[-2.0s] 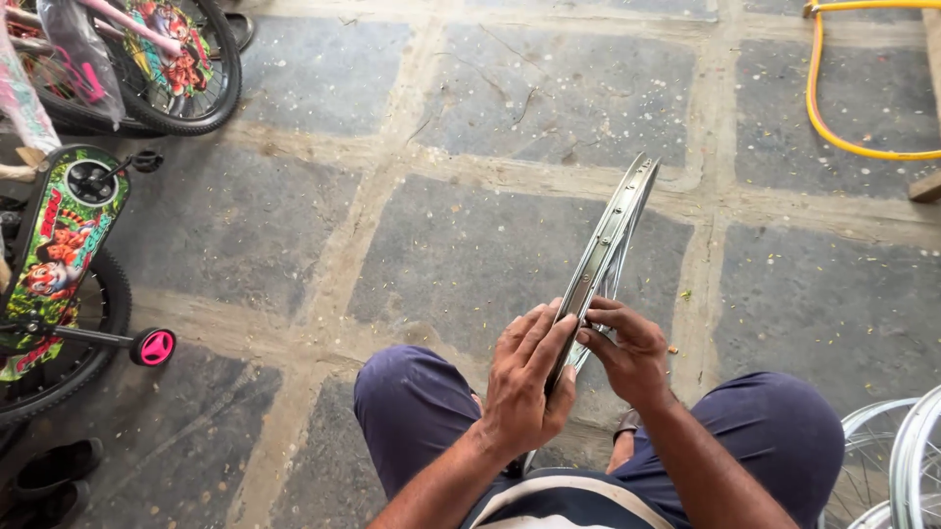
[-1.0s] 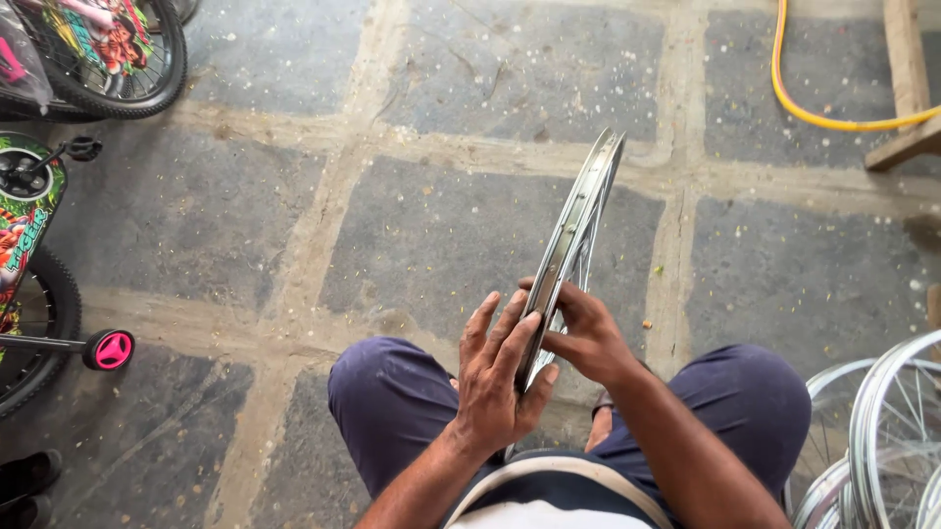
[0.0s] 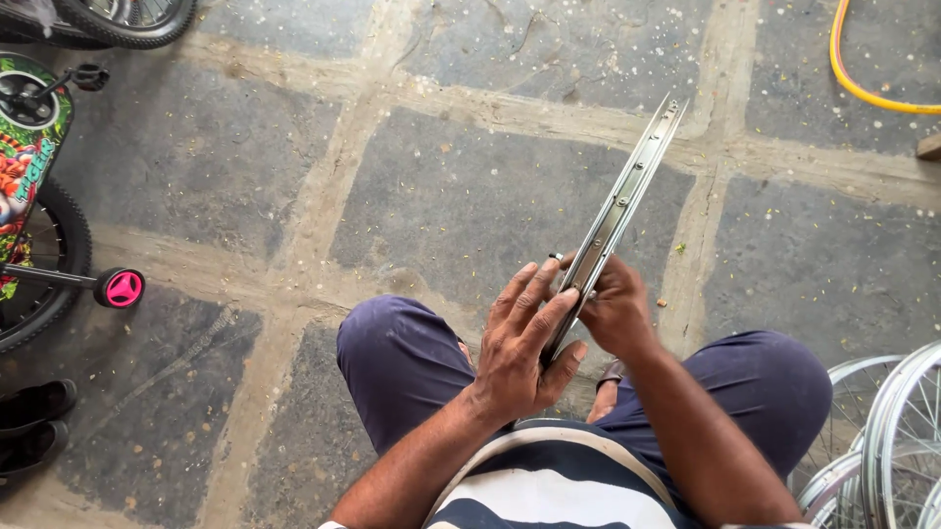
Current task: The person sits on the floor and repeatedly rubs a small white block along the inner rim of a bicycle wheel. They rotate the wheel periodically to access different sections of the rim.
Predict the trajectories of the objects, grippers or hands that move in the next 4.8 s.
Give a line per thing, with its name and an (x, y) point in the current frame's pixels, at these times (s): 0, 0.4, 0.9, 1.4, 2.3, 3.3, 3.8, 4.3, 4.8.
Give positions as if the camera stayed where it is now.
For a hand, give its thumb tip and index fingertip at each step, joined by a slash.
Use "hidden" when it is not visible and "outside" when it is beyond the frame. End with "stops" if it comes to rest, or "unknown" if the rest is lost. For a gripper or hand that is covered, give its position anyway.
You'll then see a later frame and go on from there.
small white block: hidden hidden hidden hidden hidden (581, 290) (587, 287) (616, 306) (585, 291)
left hand: (578, 344)/(567, 289) (582, 345)/(575, 292) (584, 346)/(577, 297) (584, 344)/(545, 284) (587, 356)/(540, 278) (596, 354)/(545, 272) (595, 355)/(549, 272) (598, 356)/(549, 272) (596, 361)/(554, 278)
right hand: (568, 291)/(573, 272) (574, 290)/(586, 267) (572, 312)/(580, 267) (587, 317)/(570, 280) (579, 313)/(567, 282) (597, 310)/(576, 287) (610, 313)/(616, 300) (569, 296)/(585, 273) (574, 306)/(571, 272)

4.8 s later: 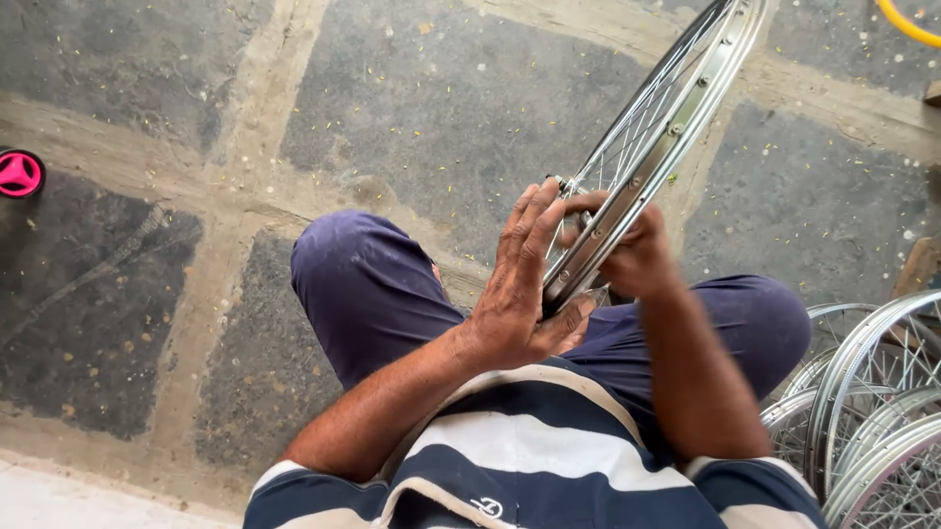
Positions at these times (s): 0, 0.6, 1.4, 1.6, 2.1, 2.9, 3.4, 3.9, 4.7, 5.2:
silver spoked bicycle wheel: (629, 173) (632, 171) (638, 166) (640, 163) (626, 167) (607, 166) (627, 174) (625, 175) (618, 176) (613, 180)
small white block: (584, 220) (636, 247) (602, 221) (593, 214) (625, 229) (619, 197) hidden hidden hidden hidden
left hand: (592, 304)/(557, 211) (594, 306)/(556, 207) (596, 306)/(559, 209) (594, 302)/(557, 207) (585, 299)/(546, 202) (576, 272)/(576, 159) (570, 301)/(559, 197) (570, 301)/(548, 198) (570, 304)/(548, 200) (570, 305)/(557, 198)
right hand: (568, 238)/(569, 197) (598, 249)/(620, 219) (576, 243)/(565, 212) (561, 213)/(577, 187) (569, 221)/(582, 194) (630, 217)/(630, 197) (618, 240)/(617, 211) (588, 237)/(595, 214) (582, 228)/(590, 193) (579, 226)/(592, 197)

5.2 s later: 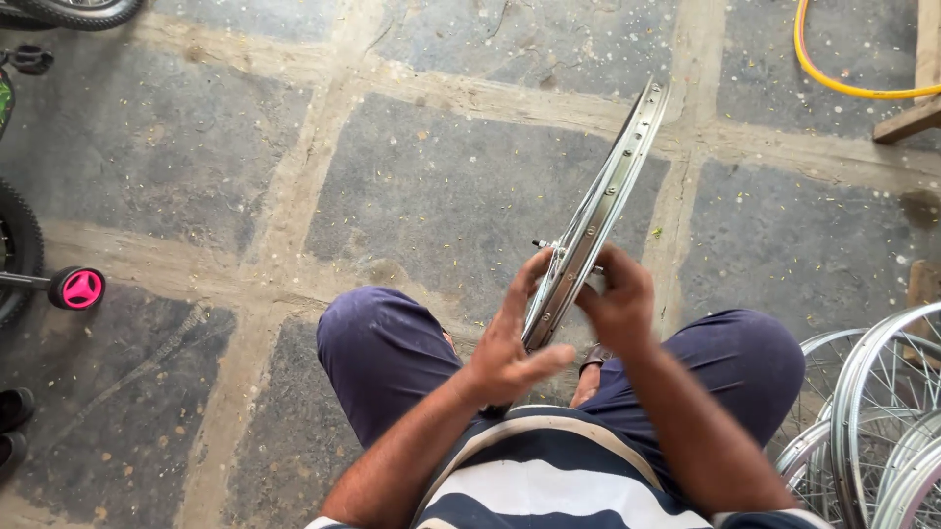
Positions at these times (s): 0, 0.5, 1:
silver spoked bicycle wheel: (582, 242) (601, 256) (595, 246)
left hand: (560, 351)/(537, 261) (577, 277)/(599, 265) (571, 275)/(605, 272)
right hand: (562, 283)/(569, 258) (594, 309)/(589, 264) (582, 307)/(582, 257)

